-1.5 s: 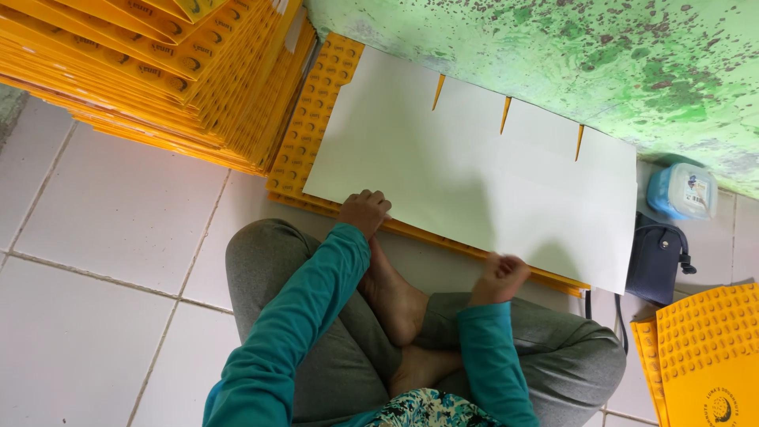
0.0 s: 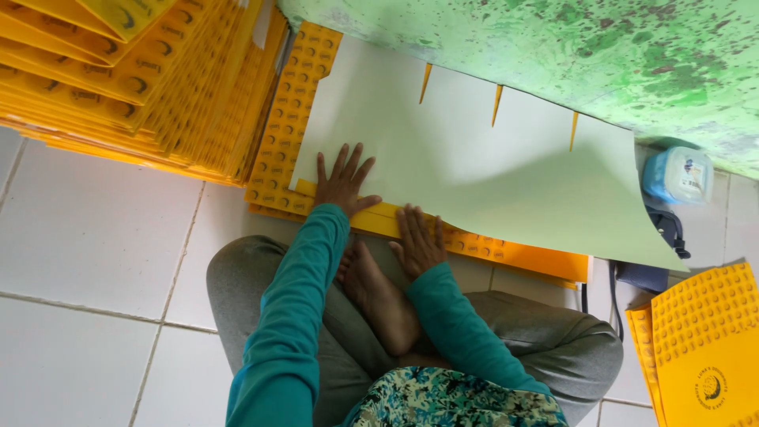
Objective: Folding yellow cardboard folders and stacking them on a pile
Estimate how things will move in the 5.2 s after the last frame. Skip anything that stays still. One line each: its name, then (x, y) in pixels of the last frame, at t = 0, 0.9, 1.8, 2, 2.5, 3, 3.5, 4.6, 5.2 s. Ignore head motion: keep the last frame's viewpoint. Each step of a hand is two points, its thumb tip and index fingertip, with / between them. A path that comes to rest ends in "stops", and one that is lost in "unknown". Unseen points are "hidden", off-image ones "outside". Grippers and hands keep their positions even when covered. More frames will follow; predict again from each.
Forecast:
yellow cardboard folder with white inside: (468, 154) (466, 152) (454, 153) (452, 154) (454, 156) (441, 150) (423, 145) (414, 142) (416, 142)
left hand: (383, 196)/(375, 157) (363, 188)/(349, 150) (534, 239)/(533, 199) (551, 242)/(550, 203) (546, 249)/(543, 206) (525, 237)/(530, 208) (486, 213)/(493, 193) stops
right hand: (391, 243)/(402, 210) (541, 246)/(565, 225) (576, 248)/(597, 238) (584, 253)/(607, 236) (609, 260)/(620, 260) (554, 239)/(566, 222) (489, 240)/(482, 218) (506, 172)/(532, 149) (519, 223)/(531, 197)

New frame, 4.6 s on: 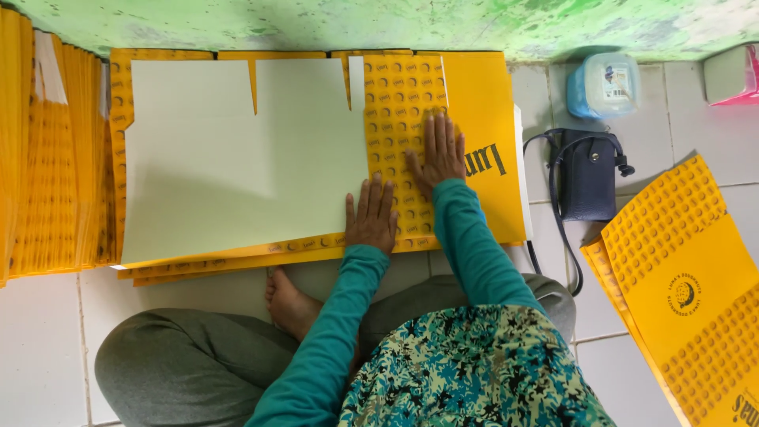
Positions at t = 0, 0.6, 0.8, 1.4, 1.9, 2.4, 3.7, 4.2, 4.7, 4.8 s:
yellow cardboard folder with white inside: (288, 154) (288, 155) (290, 156) (294, 155) (288, 163) (289, 172) (307, 161) (353, 143) (355, 156) (356, 157)
left hand: (396, 212)/(392, 182) (396, 211)/(393, 183) (377, 222)/(377, 193) (254, 240)/(211, 207) (215, 246)/(129, 225) (170, 223)/(77, 238) (244, 211)/(192, 215) (322, 238)/(311, 191) (351, 248)/(317, 197) (349, 248)/(317, 199)
right hand: (406, 152)/(427, 117) (432, 207)/(437, 175) (434, 208)/(439, 176) (372, 249)/(369, 221) (289, 272)/(272, 247) (292, 272)/(270, 249) (300, 274)/(271, 250) (318, 268)/(306, 239) (351, 278)/(333, 269) (356, 271)/(340, 264)

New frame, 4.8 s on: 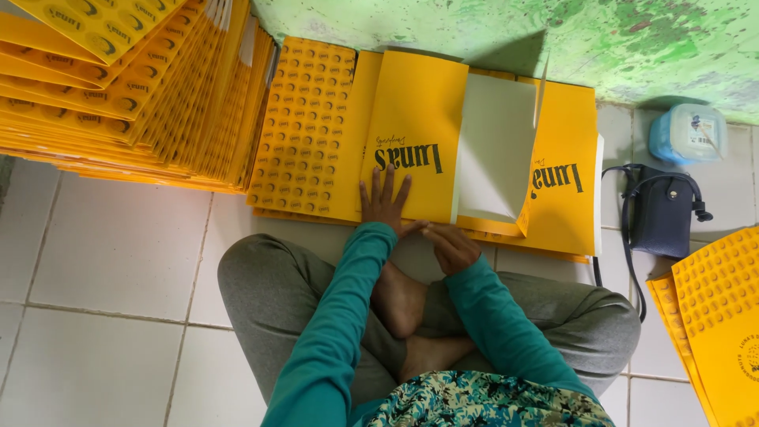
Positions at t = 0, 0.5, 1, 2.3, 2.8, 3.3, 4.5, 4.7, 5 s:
left hand: (425, 226)/(409, 177) (405, 207)/(403, 176) (408, 128)/(382, 107) (443, 202)/(428, 167) (454, 225)/(449, 184) (454, 229)/(449, 186) (454, 228)/(458, 194) stops
right hand: (431, 242)/(420, 232) (426, 236)/(415, 218) (431, 233)/(418, 218) (469, 237)/(452, 223) (466, 239)/(451, 221) (468, 224)/(466, 196) (479, 185)/(495, 156) (486, 162)/(509, 135) (491, 147)/(519, 128)

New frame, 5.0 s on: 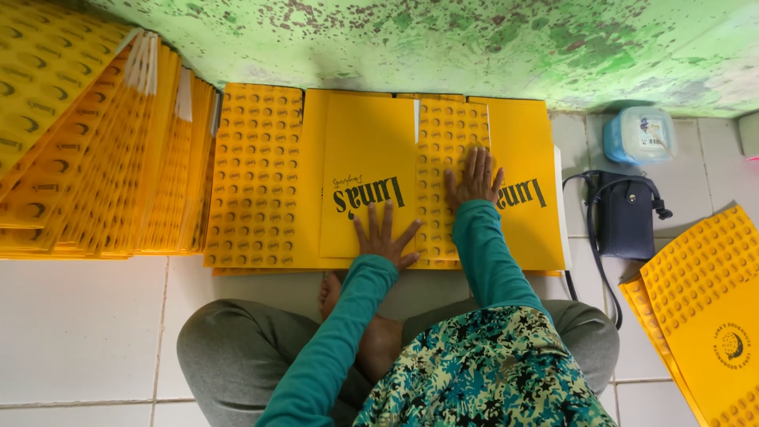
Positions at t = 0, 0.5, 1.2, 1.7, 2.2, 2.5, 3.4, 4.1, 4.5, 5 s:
yellow cardboard folder with white inside: (408, 178) (408, 176) (409, 178) (421, 182) (470, 93) outside outside outside outside outside
yellow cardboard folder with white inside: (308, 178) (308, 178) (308, 178) (308, 178) (308, 178) (308, 178) (308, 178) (385, 189) (354, 171) (474, 70)
left hand: (419, 254)/(419, 221) (419, 254)/(419, 220) (420, 255)/(419, 221) (422, 270)/(422, 236) (81, 178)/outside outside outside outside (339, 313)/(281, 279) (398, 288)/(409, 277)
right hand: (446, 171)/(472, 148) (455, 169)/(482, 148) (473, 214)/(492, 193) (477, 246)/(497, 226) (547, 242)/(585, 188) (214, 115)/(234, 46) (13, 255)/(74, 184) (351, 260)/(344, 237) (385, 227)/(383, 218) (597, 259)/(599, 250)

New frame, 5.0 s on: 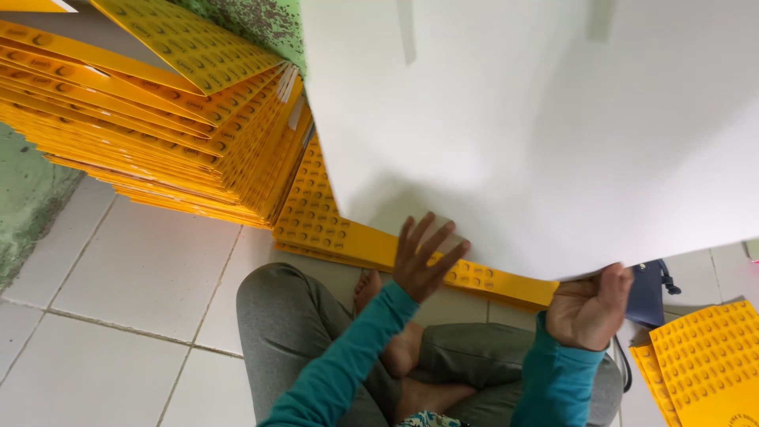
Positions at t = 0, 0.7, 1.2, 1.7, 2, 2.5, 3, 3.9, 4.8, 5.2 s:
yellow cardboard folder with white inside: (534, 119) (443, 209) (443, 202) (442, 204) (441, 198) (440, 188) (444, 197) (437, 206) (425, 197) (426, 193)
left hand: (456, 259)/(469, 246) (374, 257)/(376, 253) (381, 256)/(376, 248) (383, 247)/(374, 245) (387, 235)/(374, 221) (389, 235)/(383, 205) (366, 219)/(358, 194) (530, 278)/(520, 242) (474, 237)/(484, 229) (478, 259)/(481, 238)
right hand: (614, 275)/(616, 269) (480, 277)/(492, 285) (489, 279)/(511, 285) (417, 258)/(420, 256) (418, 247)/(422, 253) (383, 270)/(388, 244) (528, 278)/(535, 258) (557, 283)/(575, 268) (508, 268)/(530, 243) (491, 279)/(485, 246)

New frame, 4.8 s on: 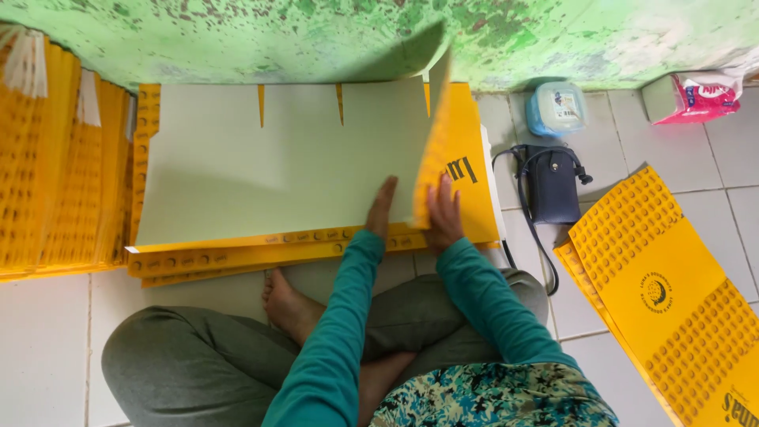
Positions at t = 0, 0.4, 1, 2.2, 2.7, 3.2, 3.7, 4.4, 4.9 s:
yellow cardboard folder with white inside: (296, 164) (293, 161) (291, 161) (303, 162) (322, 154) (349, 148) (342, 152) (343, 157) (342, 162)
left hand: (375, 187)/(384, 174) (380, 216)/(377, 192) (377, 220)/(375, 195) (226, 219)/(152, 223) (252, 219)/(262, 230) (325, 233)/(304, 200) (328, 236)/(308, 202) (317, 152)/(287, 128) (314, 209)/(284, 183)
right hand: (414, 218)/(429, 184) (401, 232)/(385, 200) (377, 238)/(378, 211) (281, 261)/(271, 238) (292, 262)/(279, 237) (318, 268)/(301, 248) (394, 224)/(390, 196) (369, 238)/(353, 218) (378, 225)/(367, 209)

